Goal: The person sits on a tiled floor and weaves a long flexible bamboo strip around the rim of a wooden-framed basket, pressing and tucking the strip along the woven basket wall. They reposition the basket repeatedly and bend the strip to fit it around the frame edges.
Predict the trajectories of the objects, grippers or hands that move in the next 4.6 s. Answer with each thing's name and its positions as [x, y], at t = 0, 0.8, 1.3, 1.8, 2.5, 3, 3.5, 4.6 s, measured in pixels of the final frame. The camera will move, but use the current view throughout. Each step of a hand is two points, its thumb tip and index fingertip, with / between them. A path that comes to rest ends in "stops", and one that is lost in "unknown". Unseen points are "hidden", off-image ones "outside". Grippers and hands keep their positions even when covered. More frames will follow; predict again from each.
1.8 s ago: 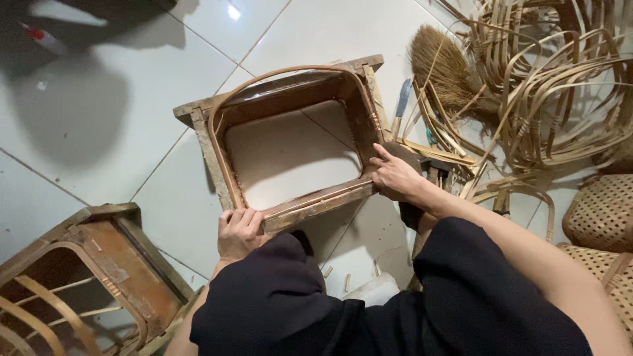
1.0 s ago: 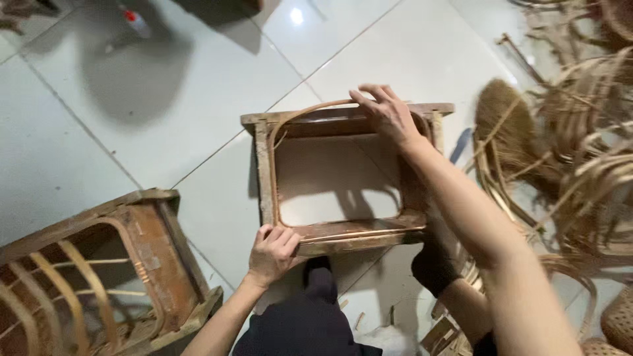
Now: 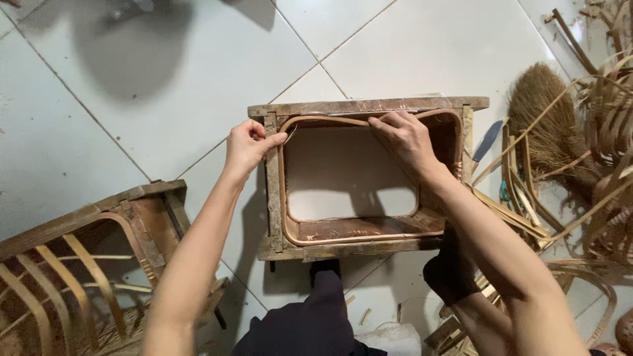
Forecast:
rectangular wooden mold frame: [366, 178] [355, 178] [355, 179] [363, 178] [365, 175] [356, 162] [385, 177] [385, 177]
bamboo rim hoop with bound joint: [361, 123] [366, 128] [361, 121] [380, 107] stops
woven bamboo mesh sleeve: hidden hidden hidden hidden hidden hidden outside [366, 91]
left hand: [284, 137]/[264, 140] [377, 137]/[373, 126] [381, 121]/[382, 96] [307, 262]/[301, 237] [311, 255]/[303, 231] [305, 226]/[299, 211] outside [362, 182]/[372, 178]
right hand: [379, 129]/[370, 119] [464, 142]/[466, 103] [460, 136]/[469, 102] [470, 154]/[471, 126] [449, 241]/[444, 223] [320, 76]/[323, 77] unknown

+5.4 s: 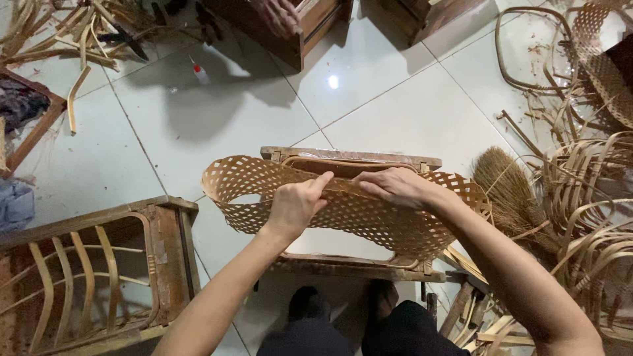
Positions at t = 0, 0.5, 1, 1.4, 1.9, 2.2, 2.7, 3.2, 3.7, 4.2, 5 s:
woven bamboo mesh sleeve: [346, 206] [344, 206] [343, 204] [309, 197] [358, 214] [368, 216] [351, 222] [351, 219] [354, 220] [345, 222] [346, 222]
left hand: [325, 205]/[328, 172] [325, 197]/[323, 179] [323, 194]/[324, 179] [139, 182]/[138, 148] [254, 210]/[260, 183] [288, 214]/[289, 186] [292, 197]/[275, 194] [324, 229]/[318, 197] [330, 215]/[333, 209] [339, 218]/[341, 214] [326, 225]/[328, 208]
right hand: [361, 187]/[356, 182] [357, 201]/[357, 188] [347, 197]/[343, 187] [335, 199]/[327, 194] [373, 221]/[364, 208] [381, 222]/[373, 210] [345, 219]/[345, 220] [341, 216]/[340, 213] [396, 214]/[404, 189] [407, 235]/[411, 231] [395, 224]/[402, 204]

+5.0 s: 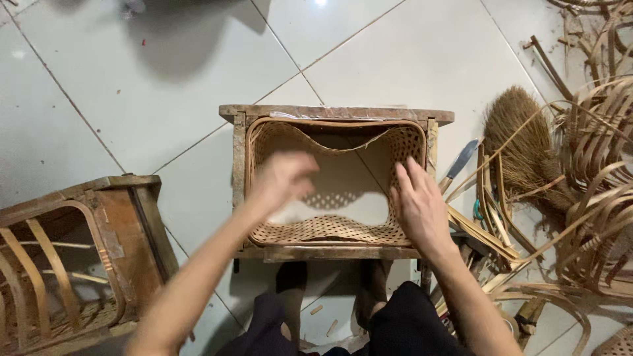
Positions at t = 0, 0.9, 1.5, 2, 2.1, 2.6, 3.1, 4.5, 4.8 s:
thin bamboo strip hoop: hidden hidden hidden hidden hidden [492, 142] [492, 142] [519, 146] [582, 182]
left hand: [310, 191]/[312, 171] [266, 142]/[270, 111] [331, 236]/[340, 231] [346, 209]/[349, 175] [344, 174]/[348, 122] [342, 142]/[340, 110] [340, 141]/[346, 110] [320, 275]/[326, 246] [354, 244]/[363, 225]
right hand: [391, 187]/[400, 163] [405, 150]/[413, 128] [395, 269]/[393, 230] [390, 263]/[387, 235] [367, 235]/[364, 209] [331, 164]/[328, 162] [315, 206]/[315, 197] [470, 174]/[478, 167] [475, 211]/[471, 201]

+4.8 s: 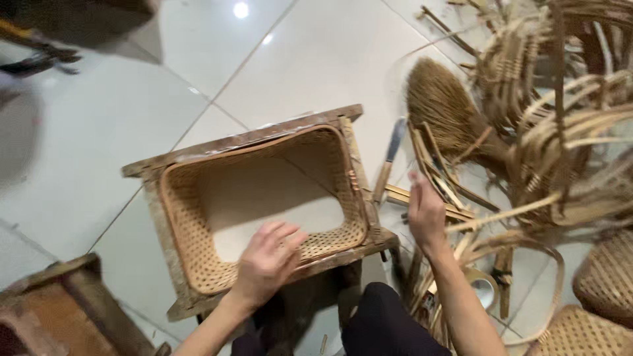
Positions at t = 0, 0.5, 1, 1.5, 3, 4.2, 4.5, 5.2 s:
thin bamboo strip hoop: [485, 129] [261, 159] [281, 183] [279, 196] [273, 200] [276, 200] [272, 200] [273, 196]
left hand: [300, 252]/[302, 231] [291, 245]/[300, 223] [303, 239]/[312, 225] [304, 244]/[309, 237] [250, 174]/[246, 155] [260, 177]/[261, 180] [252, 166]/[254, 169] [240, 250]/[238, 247]
right hand: [411, 182]/[406, 173] [326, 226]/[308, 212] [322, 103]/[311, 99] [313, 135]/[301, 130] [360, 170]/[335, 149] [335, 189]/[328, 169] [319, 200]/[313, 187] [288, 238]/[289, 232]

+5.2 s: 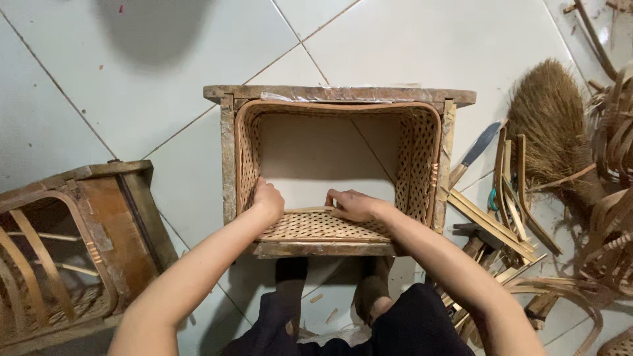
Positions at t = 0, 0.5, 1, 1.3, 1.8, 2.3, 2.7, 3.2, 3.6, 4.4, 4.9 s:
rectangular wooden mold frame: [336, 170] [336, 170] [336, 170] [336, 170] [336, 170] [337, 168] [337, 169] [340, 165] [340, 163] [343, 164] [346, 162]
knife with wooden handle: [469, 160] [469, 160] [469, 160] [469, 160] [498, 191] [287, 242] [273, 248] [276, 243] [257, 261] [277, 246] [283, 242]
left hand: [276, 207]/[274, 203] [286, 210]/[295, 210] [316, 228]/[323, 219] [274, 277]/[277, 244] [246, 259]/[249, 233] [261, 241]/[263, 222] [261, 237]/[267, 221] [266, 240]/[269, 221] [265, 237]/[269, 223] stops
right hand: [329, 212]/[331, 207] [336, 208]/[330, 203] [375, 214]/[364, 204] [463, 197]/[470, 183] [487, 166]/[482, 160] [315, 236]/[300, 212] [286, 236]/[281, 221] [289, 232]/[286, 219] [287, 253]/[280, 223] [287, 234]/[285, 217] [287, 233]/[287, 214]

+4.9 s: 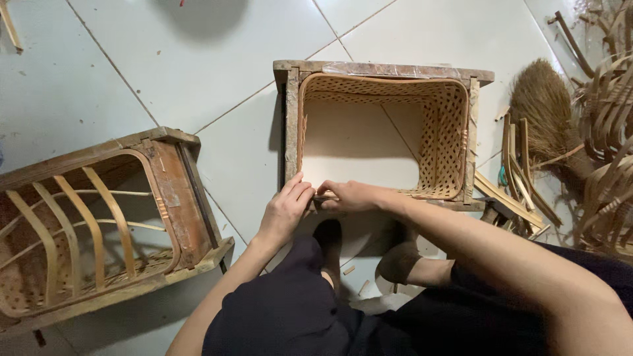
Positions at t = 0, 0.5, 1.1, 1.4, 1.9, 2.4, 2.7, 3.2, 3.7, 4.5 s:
rectangular wooden mold frame: [382, 136] [382, 136] [381, 137] [382, 138] [365, 152] [377, 149] [381, 146] [383, 146] [384, 146] [379, 149]
knife with wooden handle: [331, 203] [325, 205] [339, 205] [345, 107] [298, 111] [271, 111] [287, 94] [305, 76] [268, 89] [301, 83]
left hand: [305, 203]/[310, 189] [303, 203]/[312, 190] [307, 199]/[295, 164] [305, 163]/[280, 142] [297, 173]/[275, 152] [298, 167]/[281, 151] [299, 166]/[278, 148] [303, 146]/[277, 130] stops
right hand: [323, 206]/[319, 191] [324, 214]/[321, 191] [335, 205]/[331, 182] [317, 146]/[309, 140] [295, 152]/[294, 145] [282, 154]/[287, 148] [281, 131]/[289, 129] [302, 115]/[304, 107] [289, 119]/[293, 116] [299, 119]/[298, 114]

